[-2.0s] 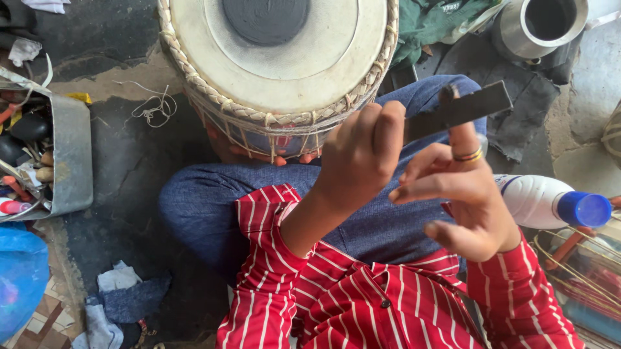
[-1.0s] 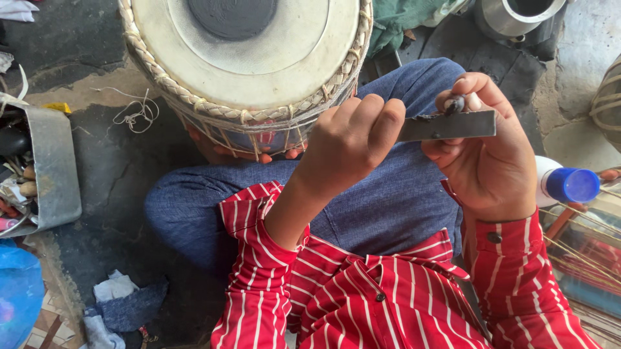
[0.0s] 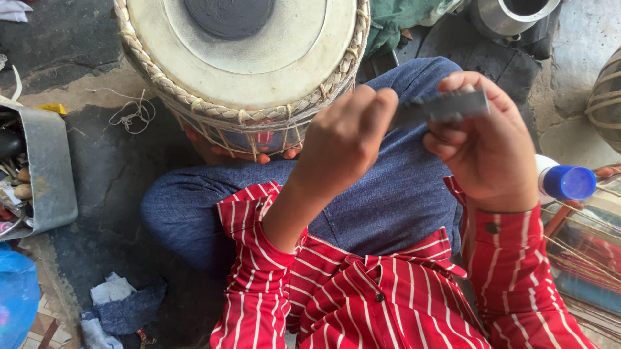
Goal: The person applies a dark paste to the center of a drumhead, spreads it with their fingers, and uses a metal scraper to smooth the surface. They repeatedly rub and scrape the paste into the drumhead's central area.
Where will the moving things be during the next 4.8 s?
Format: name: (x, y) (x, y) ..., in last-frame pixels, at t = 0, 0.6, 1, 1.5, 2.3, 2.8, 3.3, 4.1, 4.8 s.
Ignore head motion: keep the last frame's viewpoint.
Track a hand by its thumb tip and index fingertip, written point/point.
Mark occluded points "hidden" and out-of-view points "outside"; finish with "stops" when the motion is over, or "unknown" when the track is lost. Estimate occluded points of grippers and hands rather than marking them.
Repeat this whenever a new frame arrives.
thin flexible metal scraper strip: (429, 110) (413, 76) (428, 85) (447, 87) (446, 91) (449, 94) (441, 94) (415, 73) (414, 73)
left hand: (385, 108)/(386, 93) (399, 112)/(389, 84) (409, 122)/(401, 106) (421, 129)/(415, 110) (425, 134)/(411, 127) (426, 134)/(410, 129) (424, 133)/(408, 127) (406, 120)/(391, 116) (402, 124)/(388, 119)
right hand: (470, 88)/(447, 89) (447, 96)/(433, 98) (431, 107)/(414, 90) (425, 110)/(417, 110) (443, 106)/(432, 109) (498, 49)/(481, 67) (519, 30)/(514, 39) (516, 63)/(494, 52) (581, 114)/(560, 108)

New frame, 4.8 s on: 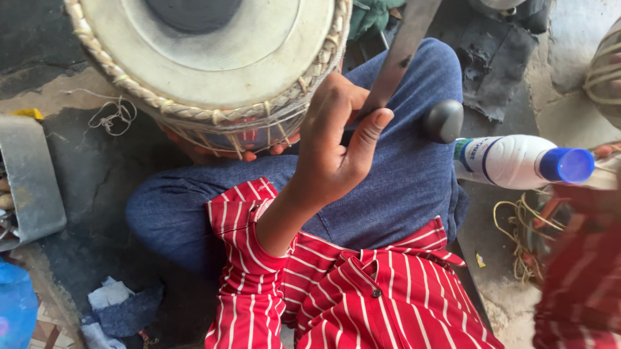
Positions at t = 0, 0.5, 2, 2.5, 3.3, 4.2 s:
thin flexible metal scraper strip: (400, 58) (402, 65) (440, 93) (443, 90) (351, 49) hidden
left hand: (390, 114)/(375, 109) (395, 118)/(376, 117) (421, 142)/(407, 133) (424, 139)/(410, 130) (296, 95)/(281, 75) unknown
right hand: (578, 93)/(556, 87) (594, 152)/(580, 144) (439, 126)/(443, 115) (499, 58)/(497, 63) (422, 59)/(412, 47) outside

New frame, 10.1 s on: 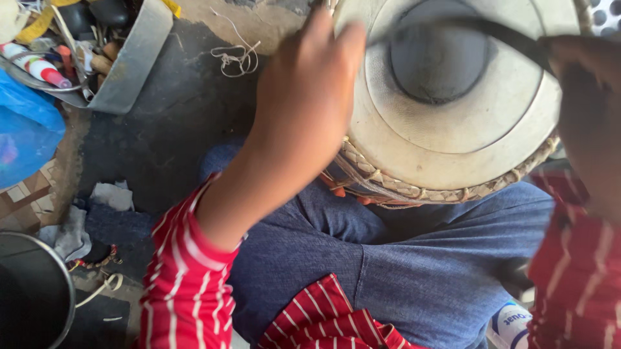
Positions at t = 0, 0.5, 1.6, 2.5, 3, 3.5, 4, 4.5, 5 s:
thin flexible metal scraper strip: (456, 22) outside (470, 102) (528, 7) (465, 99) (483, 58) (528, 120) (546, 103) (551, 110)
left hand: (350, 49)/(349, 45) outside (369, 120)/(368, 116) unknown
right hand: (567, 67)/(555, 65) (582, 65)/(578, 49) (562, 160)/(563, 146) (578, 68)/(569, 47) (563, 166)/(554, 143) (516, 150)/(576, 118) (520, 153)/(576, 143) (479, 166)/(496, 138) (439, 173)/(432, 187)

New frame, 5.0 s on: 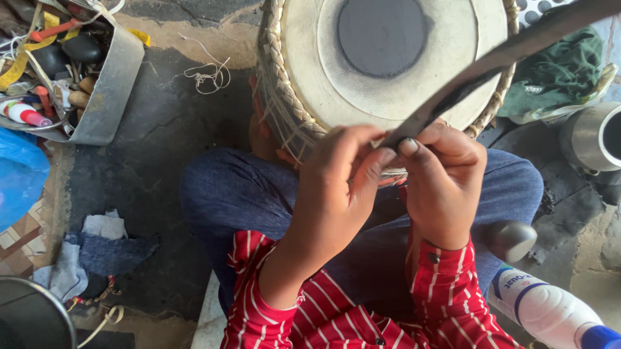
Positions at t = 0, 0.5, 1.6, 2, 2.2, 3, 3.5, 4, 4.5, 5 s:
thin flexible metal scraper strip: (490, 65) (505, 105) (524, 113) (524, 127) (528, 131) (433, 67) (421, 69) (407, 69) (385, 80) (383, 84)
left hand: (387, 150)/(380, 141) (405, 184)/(392, 179) (407, 200)/(400, 189) (407, 209)/(398, 202) (412, 213)/(402, 208) (392, 154)/(372, 170) (388, 153)/(365, 170) (376, 155)/(359, 175) (354, 161)/(339, 179) (349, 168)/(329, 186)
right hand: (409, 143)/(405, 157) (436, 174)/(422, 178) (467, 163)/(450, 173) (498, 159)/(474, 169) (531, 149)/(498, 155) (508, 119)/(513, 117) (508, 133)/(512, 102) (610, 218)/(596, 220) (602, 202)/(611, 198) (572, 183)/(575, 180)

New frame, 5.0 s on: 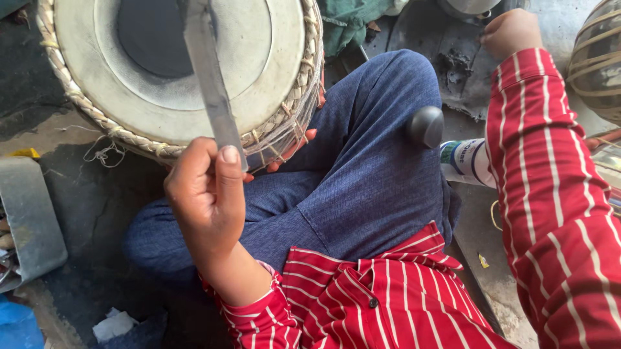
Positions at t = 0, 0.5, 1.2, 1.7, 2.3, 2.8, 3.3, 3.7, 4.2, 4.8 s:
thin flexible metal scraper strip: (204, 56) (214, 61) (301, 34) (435, 59) (420, 60) (351, 41) (415, 33) (413, 55) (417, 81) (419, 98)
left hand: (229, 145)/(231, 171) (238, 147)/(241, 166) (303, 128)/(304, 142) (352, 125)/(345, 111) (351, 122)/(342, 121) (313, 114)/(309, 109) (347, 136)/(343, 132) (356, 150)/(358, 151) (355, 162)/(362, 173) (358, 170)/(362, 181)
right hand: (471, 31)/(473, 27) (466, 29)/(470, 26) (458, 31)/(446, 1) (378, 125)/(363, 62) (378, 142)/(355, 84) (365, 156)/(349, 122) (400, 130)/(379, 100) (377, 134)/(381, 125) (374, 152)/(379, 138) (376, 155)/(382, 141)

